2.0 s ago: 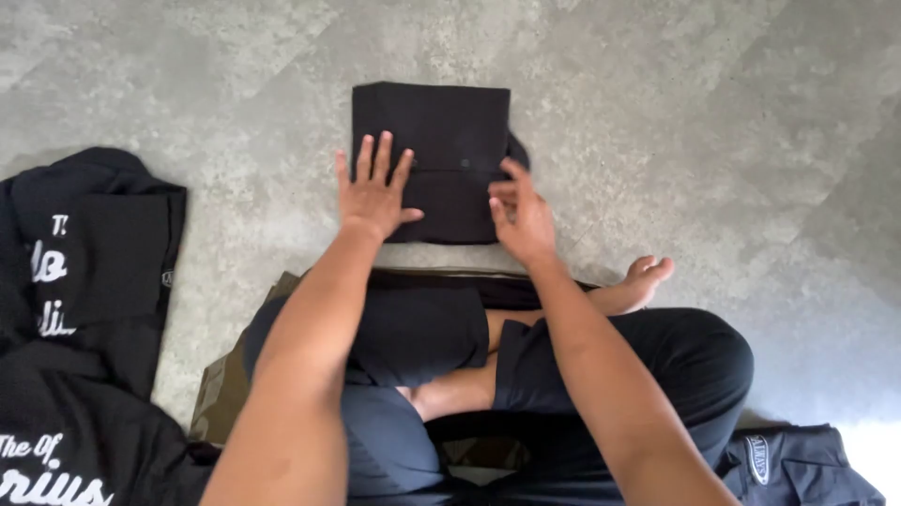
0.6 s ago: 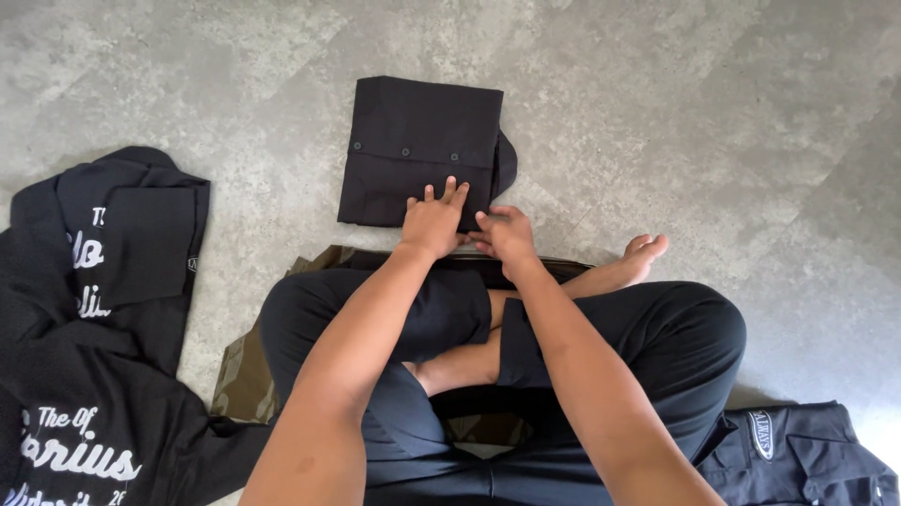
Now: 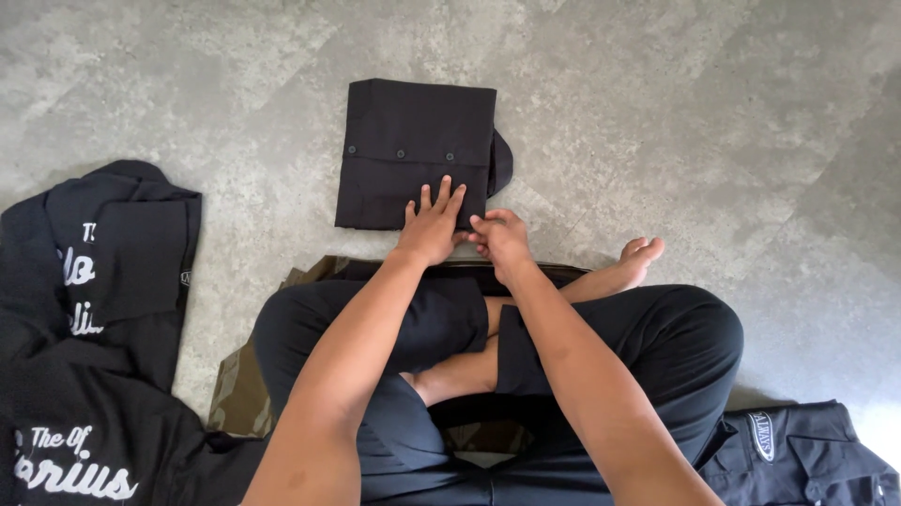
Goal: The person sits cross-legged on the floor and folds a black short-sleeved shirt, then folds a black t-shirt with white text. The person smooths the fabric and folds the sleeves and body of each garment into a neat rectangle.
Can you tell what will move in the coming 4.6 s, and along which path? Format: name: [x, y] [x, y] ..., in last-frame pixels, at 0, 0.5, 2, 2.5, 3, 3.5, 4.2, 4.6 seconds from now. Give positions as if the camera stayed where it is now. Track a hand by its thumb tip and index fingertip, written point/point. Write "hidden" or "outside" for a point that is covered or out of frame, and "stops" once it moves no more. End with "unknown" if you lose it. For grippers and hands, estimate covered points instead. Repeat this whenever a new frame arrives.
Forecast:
black collared shirt with chest patches: [418, 156] [423, 154] [447, 169] [458, 203] [464, 208] [483, 203] [488, 187] [490, 184]
left hand: [465, 235]/[461, 189] [470, 224]/[466, 185] [416, 167]/[420, 170] [424, 188]/[423, 188] [435, 204]/[436, 210] [435, 170]/[442, 175] [426, 198]/[411, 191] [424, 144]/[414, 141]
right hand: [473, 219]/[483, 217] [472, 215]/[493, 216] [524, 202]/[549, 155] [513, 205]/[513, 188] [521, 188]/[525, 202] [535, 169]/[537, 177] [549, 183]/[561, 172] [557, 142]/[565, 133]

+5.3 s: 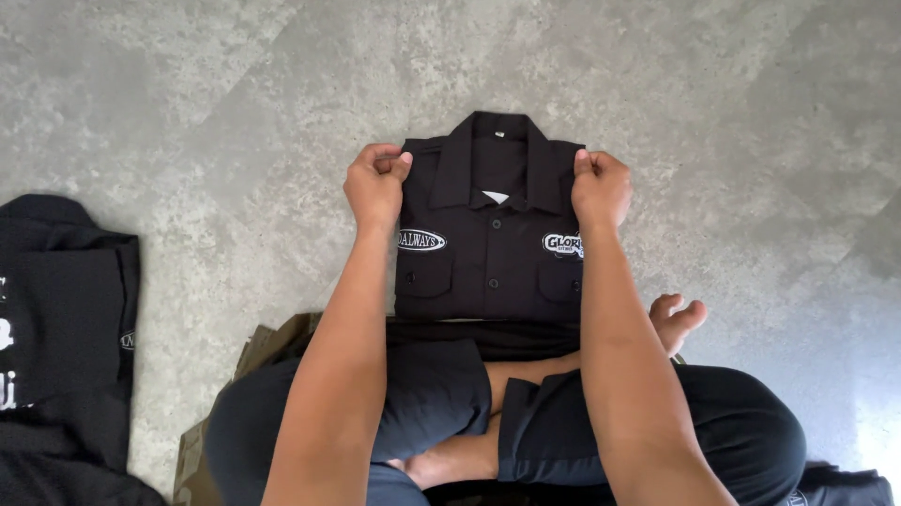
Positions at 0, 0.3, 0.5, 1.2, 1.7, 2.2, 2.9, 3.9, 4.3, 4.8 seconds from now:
black collared shirt with chest patches: [494, 225] [498, 219] [497, 224] [497, 224] [497, 224] [497, 224] [495, 230] [493, 234] [492, 230] [494, 248]
left hand: [406, 158]/[399, 154] [407, 159]/[396, 151] [417, 155]/[400, 141] [491, 206]/[457, 145] [481, 202]/[443, 148] [507, 241]/[479, 174] [438, 233]/[406, 181] [403, 279]/[392, 275] [401, 258]/[395, 252] [413, 275]/[406, 251]
right hand: [584, 155]/[575, 163] [593, 147]/[586, 149] [588, 151]/[611, 126] [527, 165]/[551, 132] [599, 153]/[611, 125] [507, 203]/[537, 155] [551, 225]/[597, 184] [574, 276]/[591, 258] [563, 266]/[575, 254] [573, 275]/[580, 257]

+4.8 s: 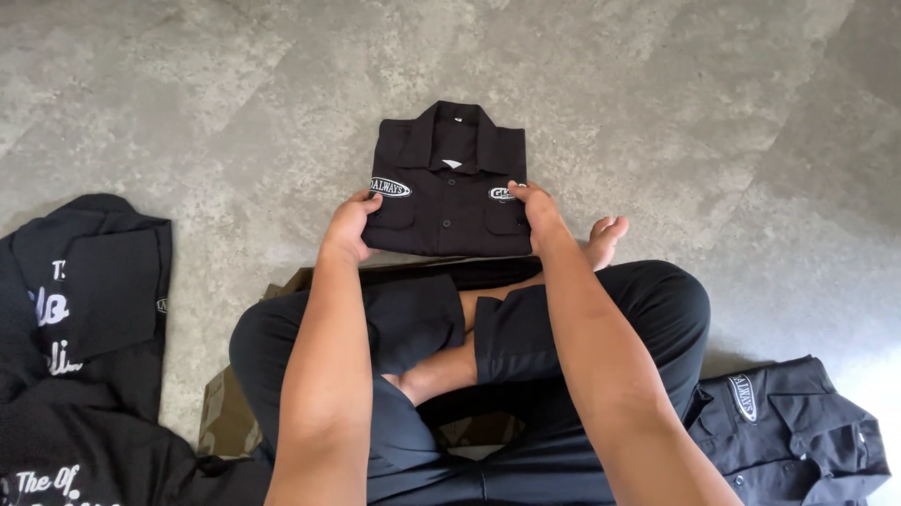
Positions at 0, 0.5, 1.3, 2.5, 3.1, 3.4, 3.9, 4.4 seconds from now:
black collared shirt with chest patches: [450, 184] [453, 193] [481, 185] [762, 267] [712, 303] [715, 305] [693, 295] [606, 231]
left hand: [385, 195]/[380, 185] [394, 208]/[384, 189] [413, 201]/[407, 180] [696, 249]/[698, 212] [629, 315]/[613, 277] [631, 321]/[614, 282] [618, 334]/[599, 269] [582, 334]/[582, 264]
right hand: [507, 184]/[517, 181] [493, 202]/[505, 178] [544, 189]/[552, 163] [805, 308]/[840, 286] [761, 343]/[784, 329] [761, 347]/[785, 336] [743, 327]/[789, 301] [613, 225]/[623, 180]

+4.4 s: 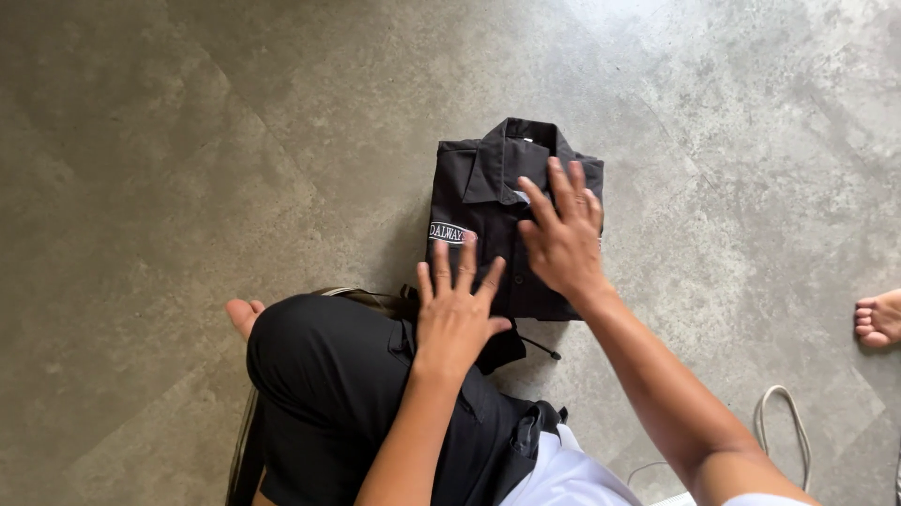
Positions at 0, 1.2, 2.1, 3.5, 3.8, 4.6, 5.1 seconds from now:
black shirt with white script lettering: hidden hidden hidden [185, 341] [174, 332] [149, 329] [148, 327]
left hand: [507, 327]/[499, 261] [441, 294]/[445, 240] [393, 210]/[354, 141] [312, 228]/[293, 235] [319, 212]/[307, 214] [271, 229]/[270, 216] [315, 270]/[282, 259]
right hand: [520, 221]/[522, 180] [451, 207]/[468, 147] [404, 101]/[391, 102] [341, 216]/[325, 196] [298, 221]/[281, 179] [224, 238]/[221, 197] [258, 192]/[221, 188]

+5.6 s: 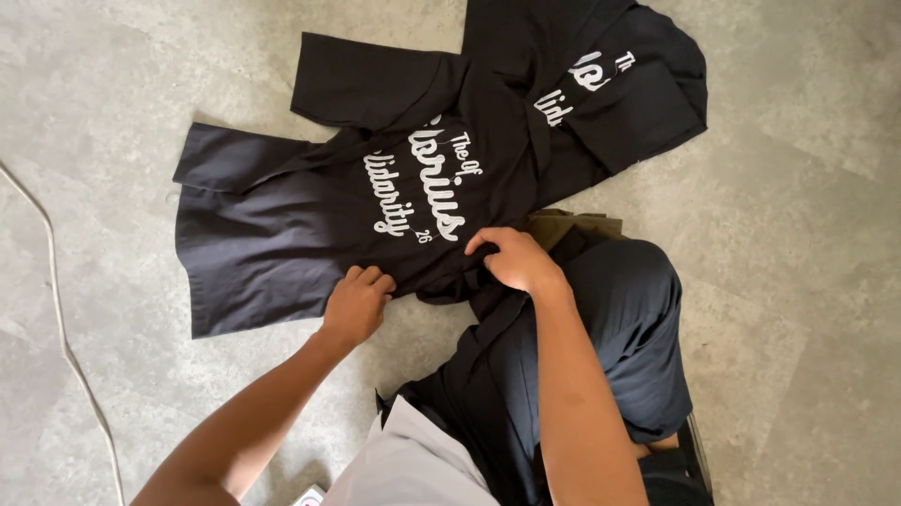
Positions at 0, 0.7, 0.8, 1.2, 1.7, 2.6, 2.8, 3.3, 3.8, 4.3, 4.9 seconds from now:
black shirt with white script lettering: [366, 197] [376, 179] [387, 184] [363, 227] [474, 267] [544, 307] [551, 311] [543, 306] [546, 302] [554, 289] [548, 290]
left hand: [386, 298]/[385, 293] [302, 287]/[295, 281] [282, 286]/[274, 292] [225, 351]/[213, 330] [352, 267]/[351, 264] [457, 247]/[476, 256] [458, 292]/[459, 266] [472, 263]/[491, 229] [506, 273]/[507, 243] [527, 152]/[540, 150] [472, 222]/[507, 192]
right hand: [489, 256]/[464, 253] [537, 224]/[524, 193] [551, 224]/[541, 194] [551, 287]/[548, 247] [649, 411]/[649, 368] [619, 449]/[622, 430] [599, 394]/[615, 370] [510, 353]/[530, 329] [500, 356]/[531, 325] stops

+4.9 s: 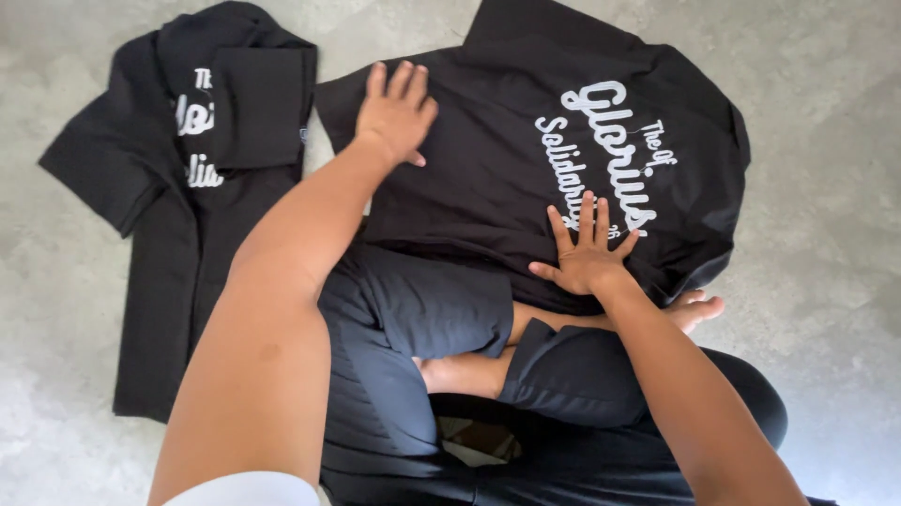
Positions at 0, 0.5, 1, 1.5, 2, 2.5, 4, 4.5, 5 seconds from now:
black shirt with white script lettering: [542, 169] [538, 181] [581, 157] [584, 158] [591, 164] [592, 160] [585, 158] [574, 152] [570, 157]
left hand: [420, 161]/[430, 101] [449, 273]/[492, 210] [455, 235]/[502, 184] [472, 208]/[480, 198] [413, 219]/[437, 212] [425, 210]/[426, 195] [391, 177]/[383, 160] [364, 163]/[364, 155] [375, 169]/[371, 161]
right hand: [534, 267]/[553, 209] [533, 259]/[552, 213] [567, 234]/[597, 201] [562, 266]/[582, 209] [662, 298]/[678, 271] [717, 250]/[716, 244] [742, 256]/[760, 216] [712, 286]/[707, 243] [720, 232]/[716, 239]

